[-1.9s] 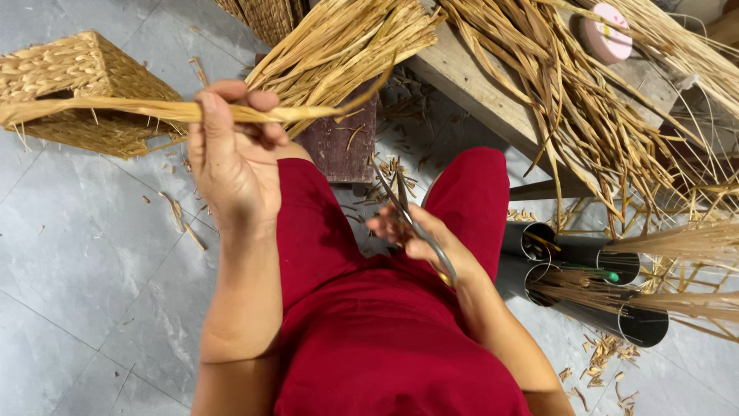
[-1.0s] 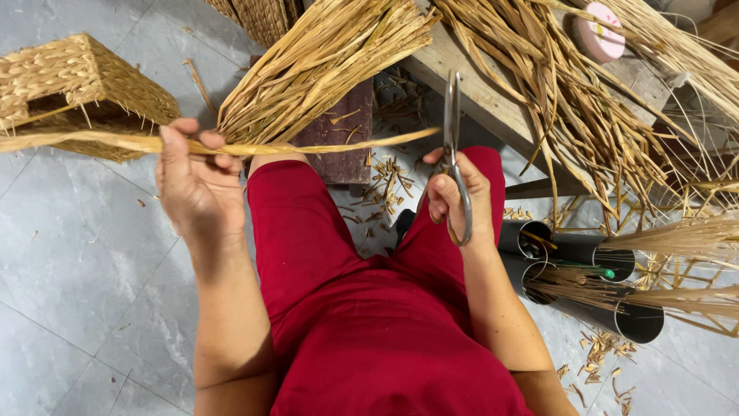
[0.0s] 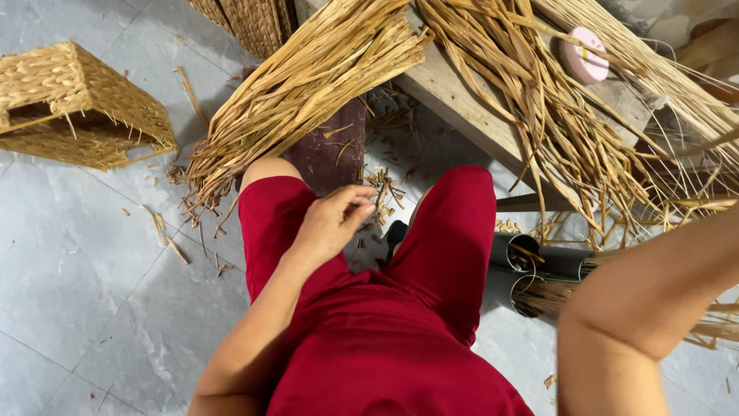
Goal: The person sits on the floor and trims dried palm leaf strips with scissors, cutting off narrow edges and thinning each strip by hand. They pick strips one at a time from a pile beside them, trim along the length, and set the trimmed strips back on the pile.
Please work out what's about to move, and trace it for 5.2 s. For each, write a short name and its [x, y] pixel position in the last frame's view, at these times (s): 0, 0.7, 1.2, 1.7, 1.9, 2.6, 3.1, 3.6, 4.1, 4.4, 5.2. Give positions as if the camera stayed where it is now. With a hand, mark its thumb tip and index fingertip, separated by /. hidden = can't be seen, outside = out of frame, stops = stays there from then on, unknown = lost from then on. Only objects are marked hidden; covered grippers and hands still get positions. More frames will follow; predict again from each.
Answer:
metal scissors: [458, 160] [456, 148] [475, 138] [479, 132] [478, 132] [513, 125] [548, 160] [507, 173] [458, 209] [452, 209] [472, 202]
dried palm leaf strip: hidden hidden hidden [304, 30] [305, 35] [389, 181] [413, 251] [393, 253] [380, 262] [376, 264] [396, 249]
left hand: [372, 208]/[372, 188] [271, 66]/[272, 67] [292, 43]/[287, 43] [298, 35]/[295, 29] [310, 38]/[306, 28] [394, 188]/[392, 186] [416, 205]/[425, 193] [441, 193]/[440, 180] [433, 190]/[431, 179] [430, 185]/[426, 181] [447, 195]/[446, 181]
right hand: outside/[726, 68] [439, 162]/[447, 139] [457, 157]/[456, 137] [464, 151]/[462, 131] [462, 150]/[460, 130] [484, 148]/[491, 123] [489, 197]/[506, 155] [463, 208]/[473, 153] [417, 245]/[460, 178] [413, 246]/[452, 188] [429, 225]/[453, 191]

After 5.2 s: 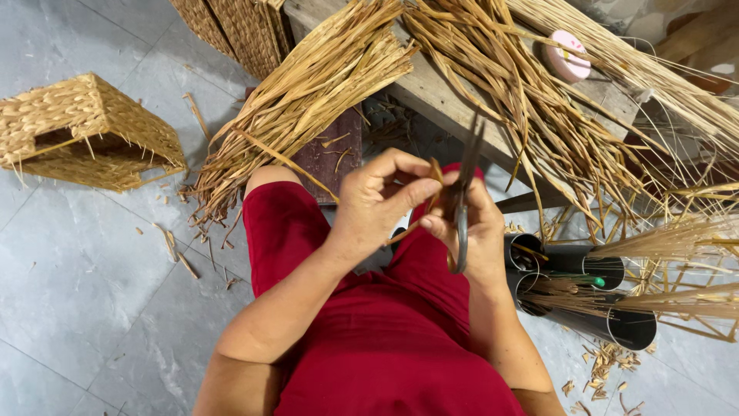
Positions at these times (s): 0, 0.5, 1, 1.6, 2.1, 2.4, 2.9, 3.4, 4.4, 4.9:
metal scissors: [462, 194] [668, 223] [469, 195] [467, 168] [487, 148] [493, 149] [683, 221] [725, 202] [679, 217] [612, 160]
dried palm leaf strip: [390, 242] [465, 224] [325, 245] [322, 210] [316, 216] [343, 218] [496, 189] [669, 128] hidden hidden
left hand: [434, 184]/[433, 172] [384, 178]/[405, 174] [306, 149]/[324, 136] [319, 217]/[340, 211] [312, 225]/[332, 221] [346, 230]/[361, 227] [348, 226]/[348, 219] [398, 23]/outside [334, 59]/[329, 57] [502, 152]/[506, 141]
right hand: [422, 218]/[443, 185] [606, 221]/[627, 199] [457, 221]/[469, 187] [457, 206]/[454, 158] [480, 178]/[474, 148] [456, 189]/[467, 153] [687, 176]/[712, 170] outside [645, 202]/[658, 204] [571, 171]/[593, 150]

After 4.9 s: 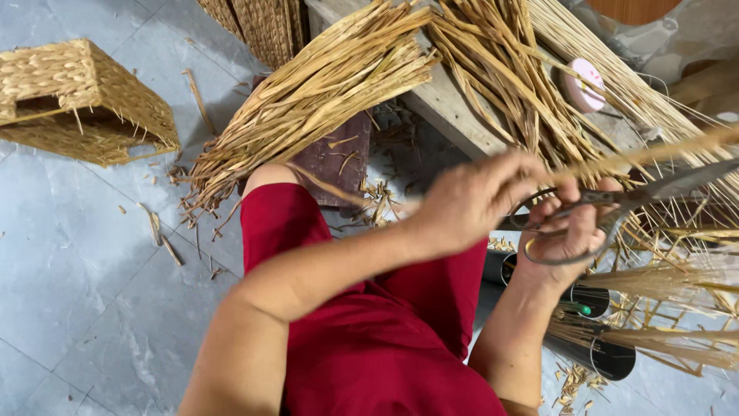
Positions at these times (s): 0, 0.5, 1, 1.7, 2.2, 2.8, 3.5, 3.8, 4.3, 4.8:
metal scissors: [624, 201] [547, 196] [496, 204] [452, 218] [448, 220] [421, 220] [356, 273] [343, 295] [469, 203] [477, 197]
dried palm leaf strip: [543, 181] [453, 239] [425, 251] [414, 252] [413, 255] [403, 221] [332, 301] [331, 313] [305, 267] [305, 276]
left hand: [520, 182]/[525, 172] [458, 220]/[461, 207] [445, 207]/[449, 196] [431, 206]/[424, 201] [435, 206]/[430, 203] [403, 187]/[405, 180] [371, 183]/[389, 171] [388, 147]/[403, 136] [390, 196]/[405, 188] [396, 214]/[405, 213]
right hand: [583, 207]/[605, 187] [484, 220]/[516, 191] [445, 229]/[480, 192] [411, 253]/[454, 201] [413, 252]/[446, 208] [386, 246]/[400, 214] [362, 269]/[358, 247] [358, 300]/[345, 276] [446, 234]/[459, 196] [442, 218]/[455, 193]

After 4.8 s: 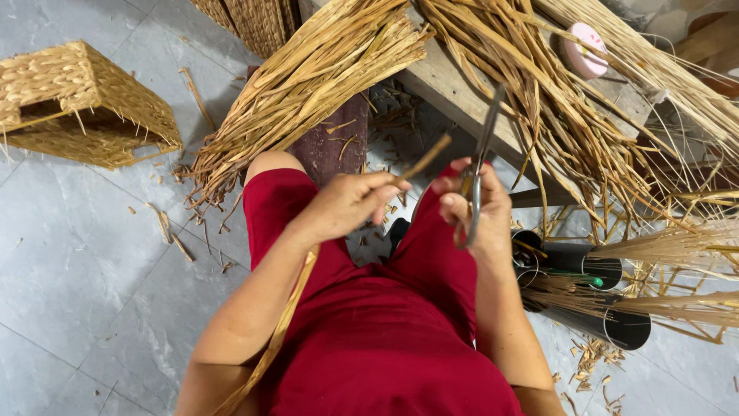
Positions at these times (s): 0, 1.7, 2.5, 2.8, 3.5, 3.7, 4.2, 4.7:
metal scissors: [477, 171] hidden [535, 133] [535, 132] [526, 145] [513, 147] [508, 143] [518, 149]
dried palm leaf strip: hidden hidden hidden hidden hidden hidden [317, 50] [403, 192]
right hand: [443, 195]/[455, 168] [671, 189]/[673, 187] [503, 135]/[529, 123] [502, 139]/[523, 125] [499, 150]/[518, 135] [487, 149]/[507, 134] [477, 150]/[495, 134] [486, 154]/[501, 136]

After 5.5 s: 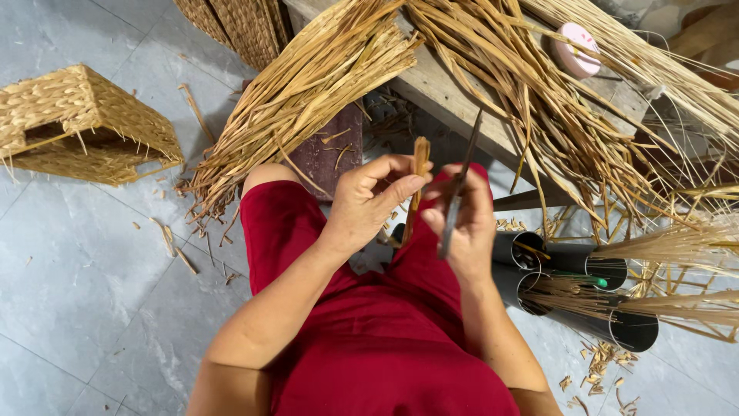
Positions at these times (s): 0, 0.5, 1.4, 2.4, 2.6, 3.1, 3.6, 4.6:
metal scissors: [458, 185] [433, 198] [428, 203] [448, 190] [450, 196] [531, 218] [462, 192] [417, 215]
dried palm leaf strip: [410, 220] [400, 224] [382, 252] [390, 250] [420, 208] [434, 278] [333, 238] [388, 246]
left hand: [421, 181]/[426, 170] [405, 184]/[410, 174] [408, 198]/[399, 182] [410, 198]/[400, 189] [405, 209]/[404, 211] [348, 172]/[362, 169] [353, 195]/[364, 171] [375, 198]/[386, 187]
right hand: [420, 216]/[448, 173] [402, 234]/[436, 180] [397, 242]/[427, 185] [405, 226]/[428, 192] [412, 214]/[430, 189] [507, 267]/[495, 232] [450, 226]/[451, 183] [394, 241]/[399, 212]

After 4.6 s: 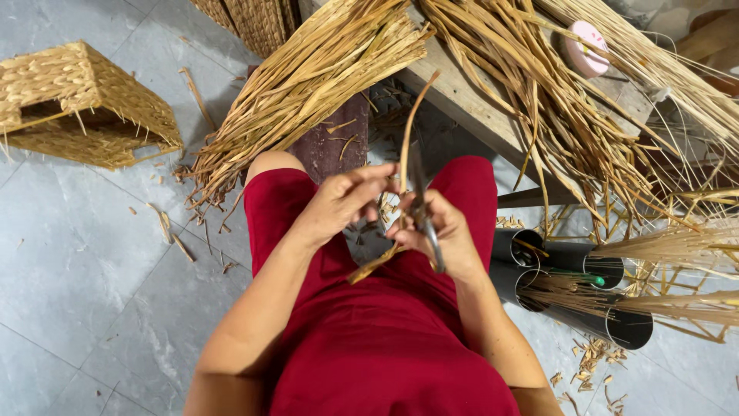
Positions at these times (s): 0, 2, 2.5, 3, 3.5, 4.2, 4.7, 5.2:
metal scissors: [423, 208] [697, 188] [662, 202] [520, 157] [446, 157] [469, 171] [442, 194] [438, 201]
dried palm leaf strip: [395, 237] [592, 82] [600, 115] [601, 105] stops
dried palm leaf strip: hidden hidden hidden [347, 118] [395, 221] [419, 222] [399, 226] [392, 232]
left hand: [382, 189]/[393, 178] [401, 11]/outside [327, 102]/[317, 94] [356, 118]/[351, 116] [403, 238]/[398, 231] [381, 162]/[392, 141] [413, 175]/[408, 169] [421, 187]/[417, 179]
right hand: [399, 233]/[405, 205] [671, 164]/[687, 165] [640, 177]/[651, 186] [489, 157]/[505, 148] [409, 177]/[430, 154] [424, 201]/[439, 173] [413, 229]/[438, 176] [417, 236]/[427, 188]

